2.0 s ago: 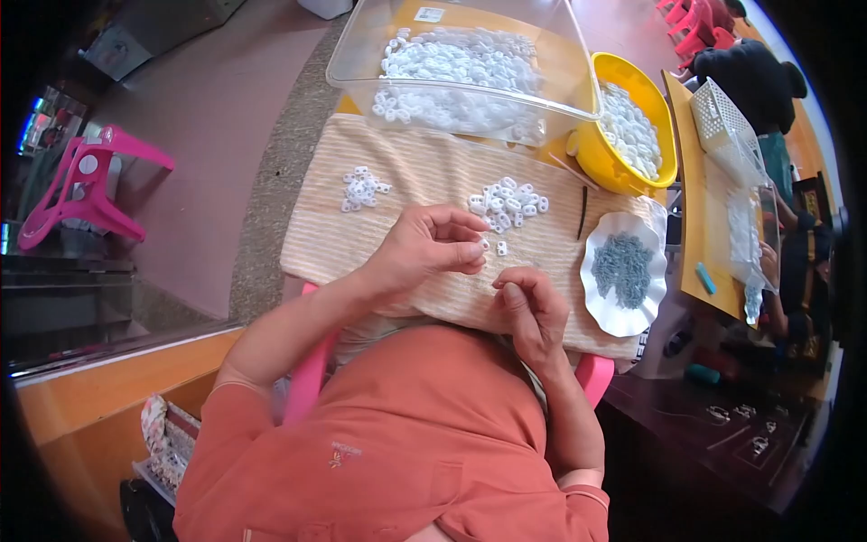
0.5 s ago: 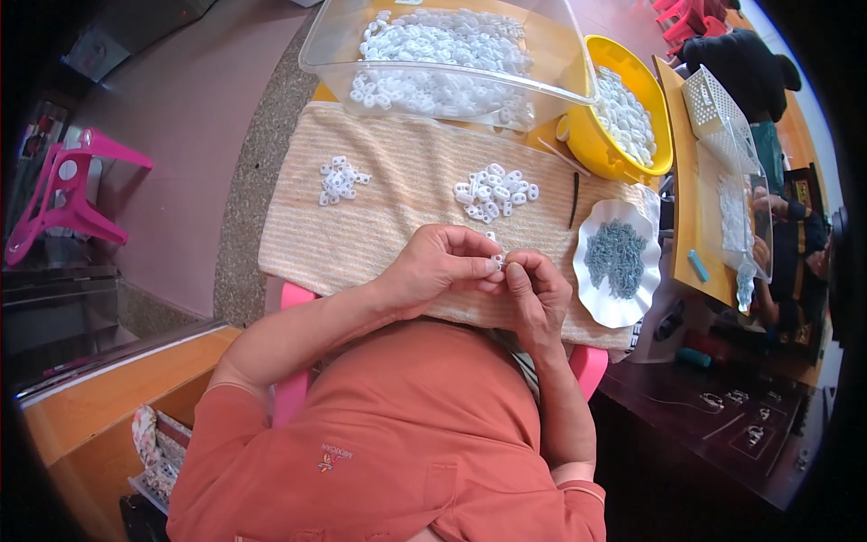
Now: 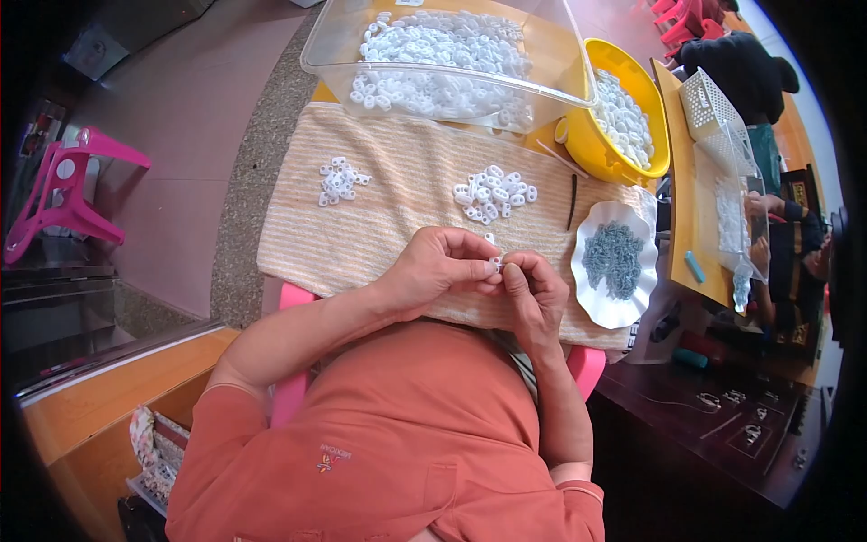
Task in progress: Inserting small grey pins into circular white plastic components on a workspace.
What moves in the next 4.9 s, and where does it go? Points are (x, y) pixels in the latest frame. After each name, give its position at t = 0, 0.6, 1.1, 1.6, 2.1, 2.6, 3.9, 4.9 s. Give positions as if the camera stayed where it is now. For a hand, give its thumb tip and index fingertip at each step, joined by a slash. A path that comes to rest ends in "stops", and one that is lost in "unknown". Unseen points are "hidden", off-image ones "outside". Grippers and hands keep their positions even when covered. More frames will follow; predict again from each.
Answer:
oval white plastic housing: hidden hidden hidden hidden (531, 194) (531, 194) (526, 218) (508, 262)

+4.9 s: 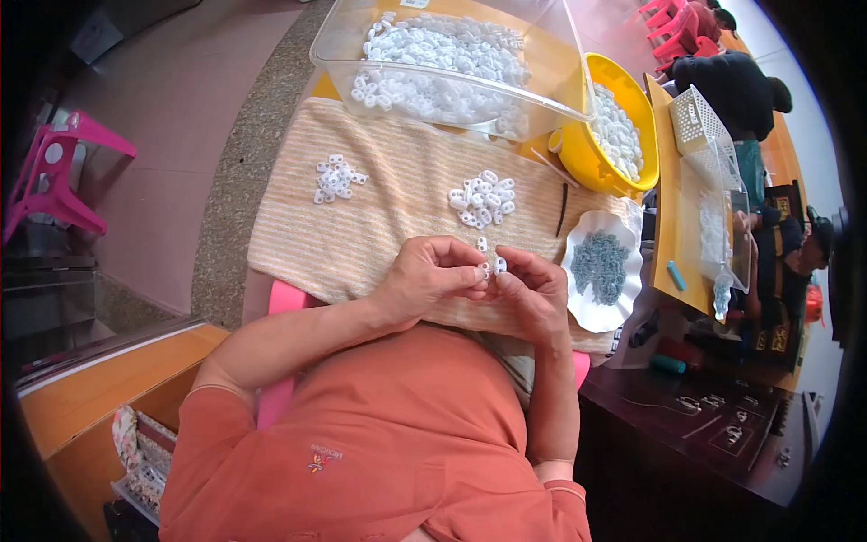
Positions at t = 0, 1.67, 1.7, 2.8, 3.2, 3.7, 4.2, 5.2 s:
right hand: (498, 276)/(496, 251) (505, 271)/(502, 257) (504, 272)/(502, 257) (497, 283)/(496, 260) (496, 285)/(494, 263) (499, 288)/(496, 263) (495, 289)/(495, 265) (482, 289)/(488, 272)

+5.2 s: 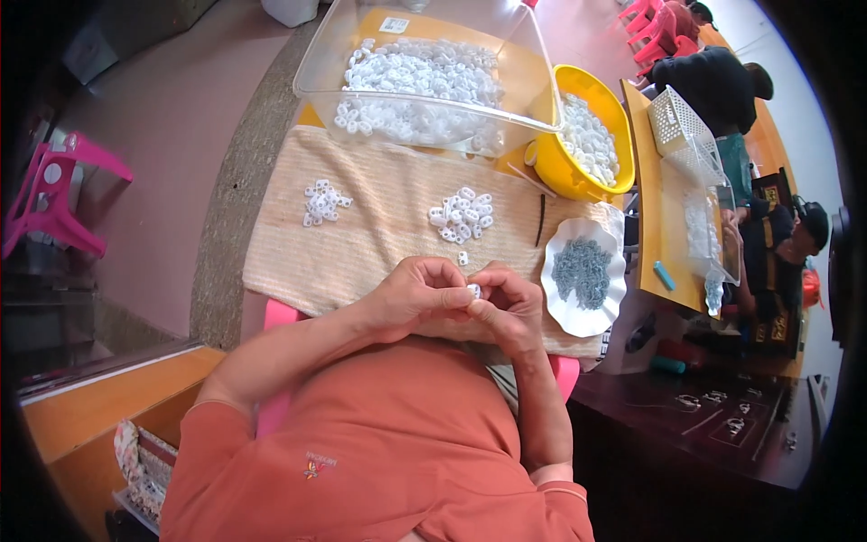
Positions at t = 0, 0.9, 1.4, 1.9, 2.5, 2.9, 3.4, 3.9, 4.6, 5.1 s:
small round white plastic component: (463, 257) (463, 257) hidden hidden (459, 285) (462, 291) (461, 292) (465, 302) (465, 313) hidden
left hand: (467, 291)/(465, 295) (427, 233)/(423, 227) (444, 257)/(442, 252) (452, 275)/(452, 277) (460, 286)/(465, 280) (461, 293)/(465, 288) (459, 297)/(467, 291) (460, 304)/(467, 298) (464, 314)/(469, 308) unknown
right hand: (465, 301)/(470, 284) (491, 253)/(489, 241) (478, 265)/(477, 258) (465, 277)/(460, 273) (523, 300)/(525, 290) (575, 307)/(577, 299) (567, 309)/(571, 302) (574, 302)/(575, 294) stops

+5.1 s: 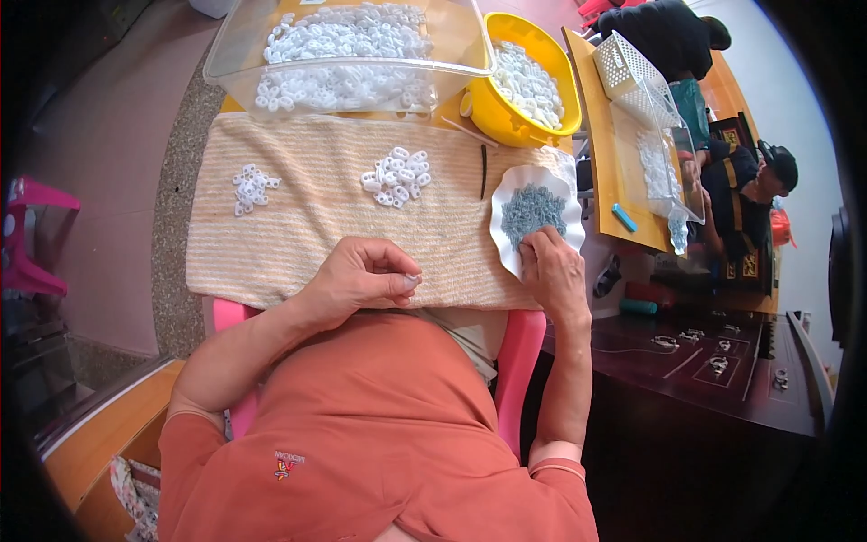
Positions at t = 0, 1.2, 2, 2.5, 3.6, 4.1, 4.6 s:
small round white plastic component: hidden (413, 282) (415, 283) (414, 281) (413, 237) (417, 236) (405, 234)
right hand: (530, 246)/(531, 245) (531, 242)/(527, 239) (536, 245)/(533, 236) (531, 258)/(536, 253) (390, 287)/(386, 272) (376, 283)/(370, 271) (413, 252)/(412, 246)

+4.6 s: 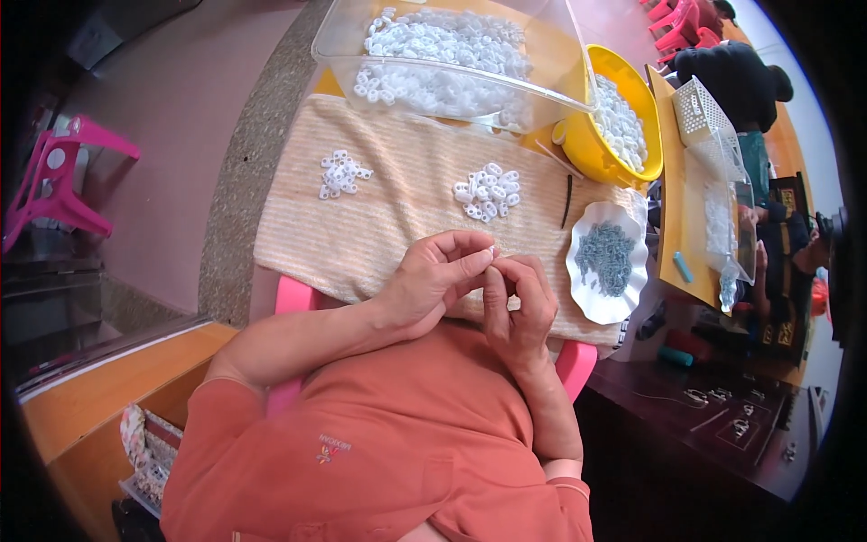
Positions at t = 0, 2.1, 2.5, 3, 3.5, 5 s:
right hand: (495, 269)/(496, 263) (505, 259)/(498, 253) stops

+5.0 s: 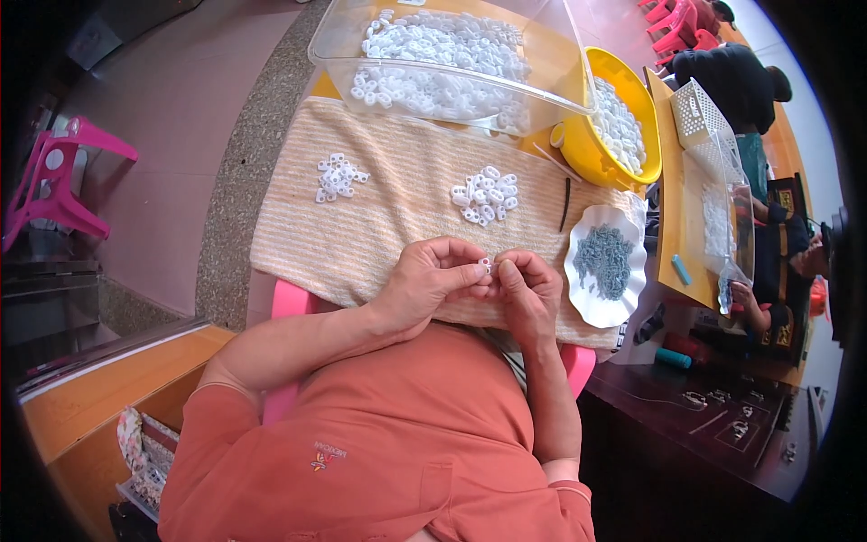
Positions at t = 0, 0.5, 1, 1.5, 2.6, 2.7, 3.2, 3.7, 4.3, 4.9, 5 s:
oval white plastic housing: hidden hidden hidden hidden hidden hidden hidden (507, 211) (508, 233) (513, 253) (511, 256)
right hand: (506, 261)/(497, 262) (508, 262)/(497, 261) (503, 265)/(495, 263) (502, 268)/(494, 266) (498, 268)/(494, 266) (498, 268)/(495, 266) (521, 227)/(517, 226) (513, 212)/(522, 208) (513, 240)/(516, 229) (508, 261)/(513, 241) (507, 264)/(512, 244)

